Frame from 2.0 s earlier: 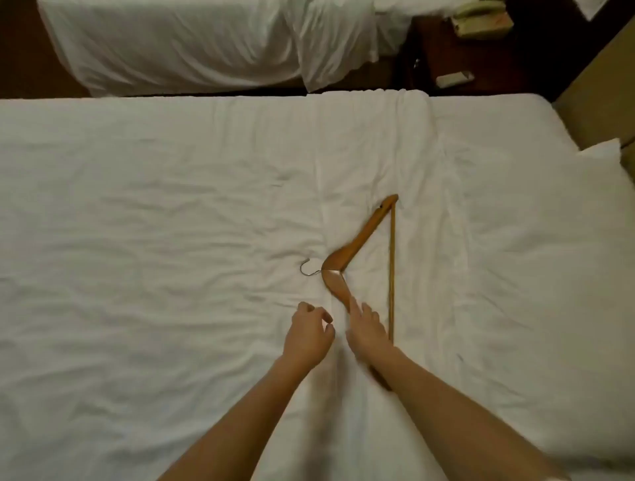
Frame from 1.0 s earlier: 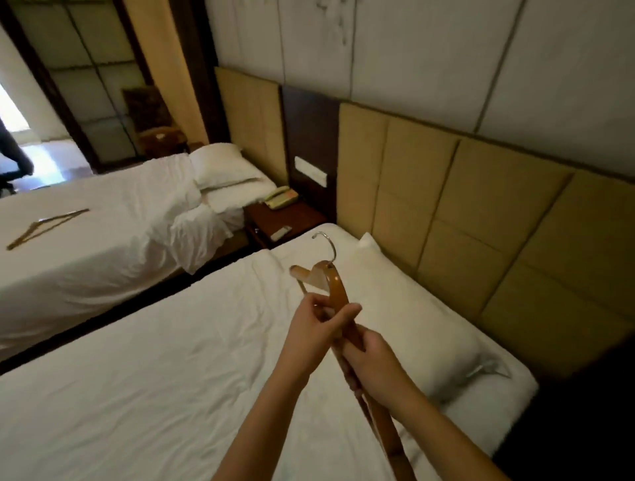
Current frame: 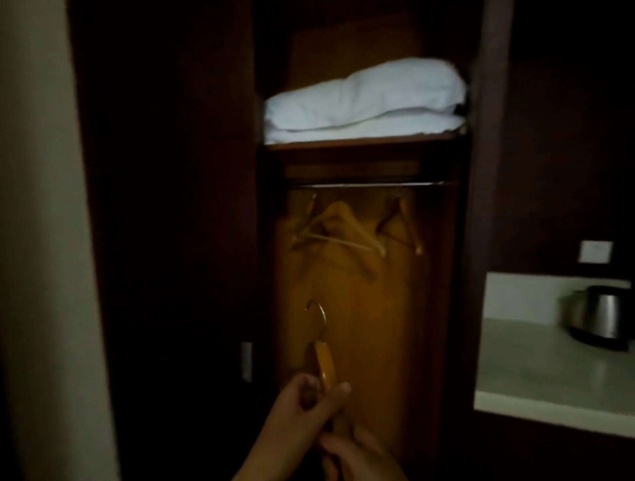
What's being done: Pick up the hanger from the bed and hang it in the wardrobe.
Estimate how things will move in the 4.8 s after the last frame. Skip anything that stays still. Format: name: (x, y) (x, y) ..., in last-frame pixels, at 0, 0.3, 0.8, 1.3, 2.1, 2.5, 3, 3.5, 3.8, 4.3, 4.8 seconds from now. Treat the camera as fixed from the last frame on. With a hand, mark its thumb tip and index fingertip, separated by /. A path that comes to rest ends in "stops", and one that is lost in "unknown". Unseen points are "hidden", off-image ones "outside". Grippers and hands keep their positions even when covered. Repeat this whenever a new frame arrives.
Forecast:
wooden hanger with metal hook: (326, 375) (371, 300) (371, 207) (376, 212) (385, 212) (384, 215) (373, 209) stops
left hand: (346, 390)/(330, 393) (386, 304)/(377, 315) (373, 231)/(377, 233) (361, 233)/(365, 236) (359, 228)/(362, 229) (357, 228)/(360, 229) (315, 185)/(305, 183) (314, 208)/(311, 215) stops
right hand: (306, 445)/(293, 456) (369, 337)/(375, 350) (366, 230)/(381, 241) (375, 222)/(375, 228) (381, 210)/(380, 210) (378, 212)/(376, 215) (376, 197)/(382, 198) (336, 216)/(344, 211) (345, 218)/(361, 211) (343, 218)/(350, 224) (339, 213)/(347, 215)

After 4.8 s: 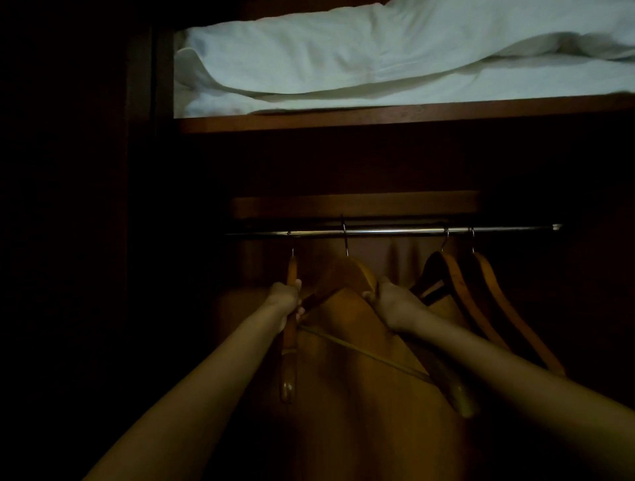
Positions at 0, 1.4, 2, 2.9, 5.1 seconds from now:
slim notched wooden hanger: (292, 303) (308, 305) (344, 305) (335, 303) (487, 426)
wide-shouldered light wooden hanger: (354, 283) (416, 297) (427, 304) (463, 373) (463, 373)
left hand: (299, 282)/(300, 290) (310, 280)/(307, 288) (345, 279)/(344, 287) (344, 297)/(342, 298) (254, 422)/(263, 434)
right hand: (361, 289)/(374, 292) (423, 320)/(439, 296) (403, 309)/(439, 283) (391, 318)/(389, 257) outside

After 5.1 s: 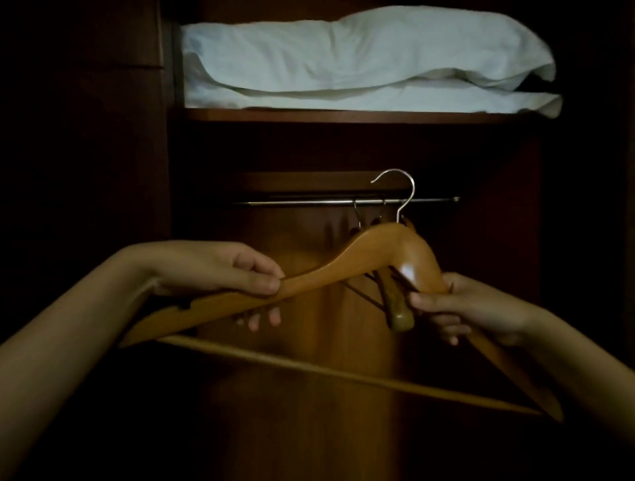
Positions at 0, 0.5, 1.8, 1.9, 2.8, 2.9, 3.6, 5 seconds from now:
wooden hanger with metal hook: (379, 222) (379, 222) (379, 222) (379, 222) (379, 222) (379, 222) (407, 254) (457, 332)
slim notched wooden hanger: (382, 260) (341, 246) (350, 251) (350, 254) (347, 264) (348, 264) (365, 263) hidden
wide-shouldered light wooden hanger: (391, 293) (391, 293) (391, 293) (391, 293) (391, 293) (391, 293) (400, 259) (422, 347)
brown wooden hanger: (407, 224) (407, 224) (407, 224) (407, 224) (430, 250) (429, 250) (418, 254) (468, 337)
left hand: (277, 291)/(279, 303) (323, 262)/(312, 242) (342, 229)/(347, 237) (342, 233)/(347, 240) (353, 236)/(349, 244) (354, 237)/(352, 243) (373, 237)/(366, 248) outside
right hand: (409, 300)/(421, 316) (342, 256)/(330, 273) (344, 230)/(334, 240) (344, 233)/(336, 243) (413, 236)/(405, 238) (408, 239)/(402, 235) (396, 238)/(386, 235) outside

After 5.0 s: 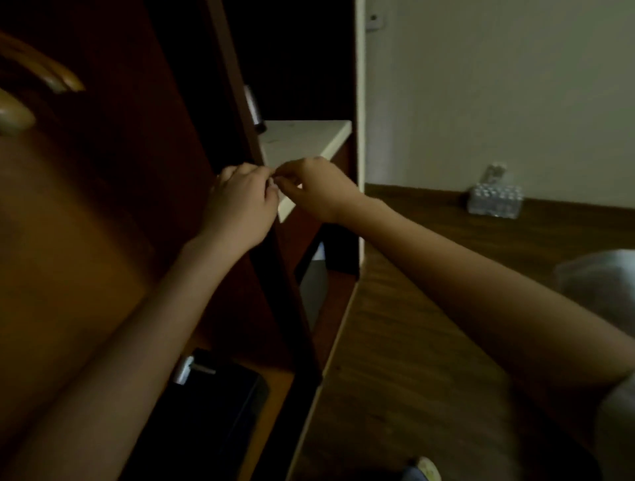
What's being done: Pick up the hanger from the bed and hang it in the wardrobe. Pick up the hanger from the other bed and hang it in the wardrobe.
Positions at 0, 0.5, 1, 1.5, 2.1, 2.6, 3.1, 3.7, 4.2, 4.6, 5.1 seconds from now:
left hand: (272, 180)/(272, 165) outside unknown
right hand: (277, 179)/(272, 176) outside unknown

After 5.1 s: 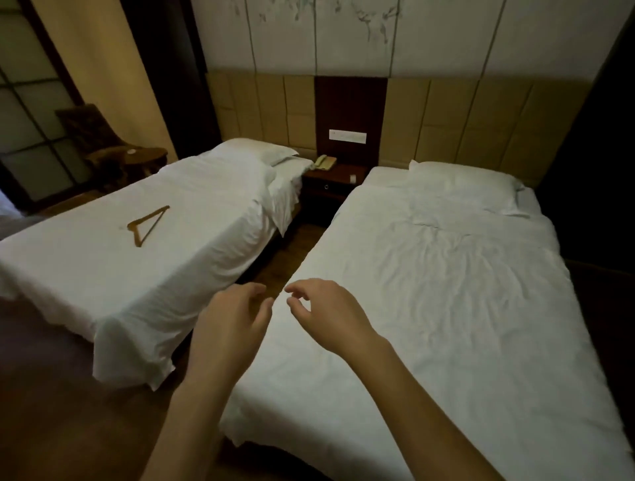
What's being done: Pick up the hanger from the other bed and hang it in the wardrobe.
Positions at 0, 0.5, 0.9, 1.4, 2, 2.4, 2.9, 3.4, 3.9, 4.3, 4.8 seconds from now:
wooden hanger with metal hook: (145, 224) (145, 224) (145, 224) (145, 224) (145, 224) (139, 225) (135, 221) (99, 187) (109, 185) (128, 210) (53, 366)
left hand: (271, 295)/(265, 282) (138, 223)/(141, 218) (45, 201)/(48, 200) (62, 199)/(64, 202) (97, 206)/(100, 210) (102, 221)/(106, 223) (100, 212)/(103, 214) (89, 174)/(91, 177) (90, 170)/(96, 174) (89, 203)/(98, 204) outside
right hand: (287, 296)/(283, 286) (169, 227)/(171, 223) (70, 201)/(74, 201) (82, 195)/(84, 197) (112, 213)/(114, 214) (125, 235)/(129, 229) (124, 224)/(127, 223) (86, 184)/(86, 187) (81, 175)/(83, 181) (78, 197)/(91, 206) outside

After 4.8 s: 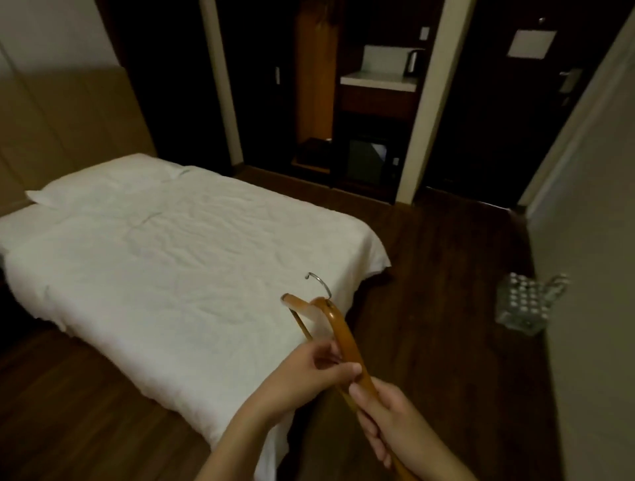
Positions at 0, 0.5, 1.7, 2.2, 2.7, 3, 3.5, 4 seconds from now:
wooden hanger with metal hook: (339, 332) (483, 262) (430, 139) (387, 117) (347, 98) (329, 84) (310, 58) (309, 21)
left hand: (362, 364)/(356, 363) (499, 266)/(498, 276) (443, 129)/(442, 134) (397, 109)/(396, 112) (356, 91)/(356, 93) (335, 78)/(336, 81) (313, 55)/(312, 56) (302, 33)/(303, 32)
right hand: (347, 381)/(339, 396) (490, 278)/(480, 290) (441, 137)/(439, 145) (395, 113)/(395, 118) (355, 94)/(354, 96) (334, 82)/(333, 84) (310, 59)/(310, 61) (308, 23)/(308, 25)

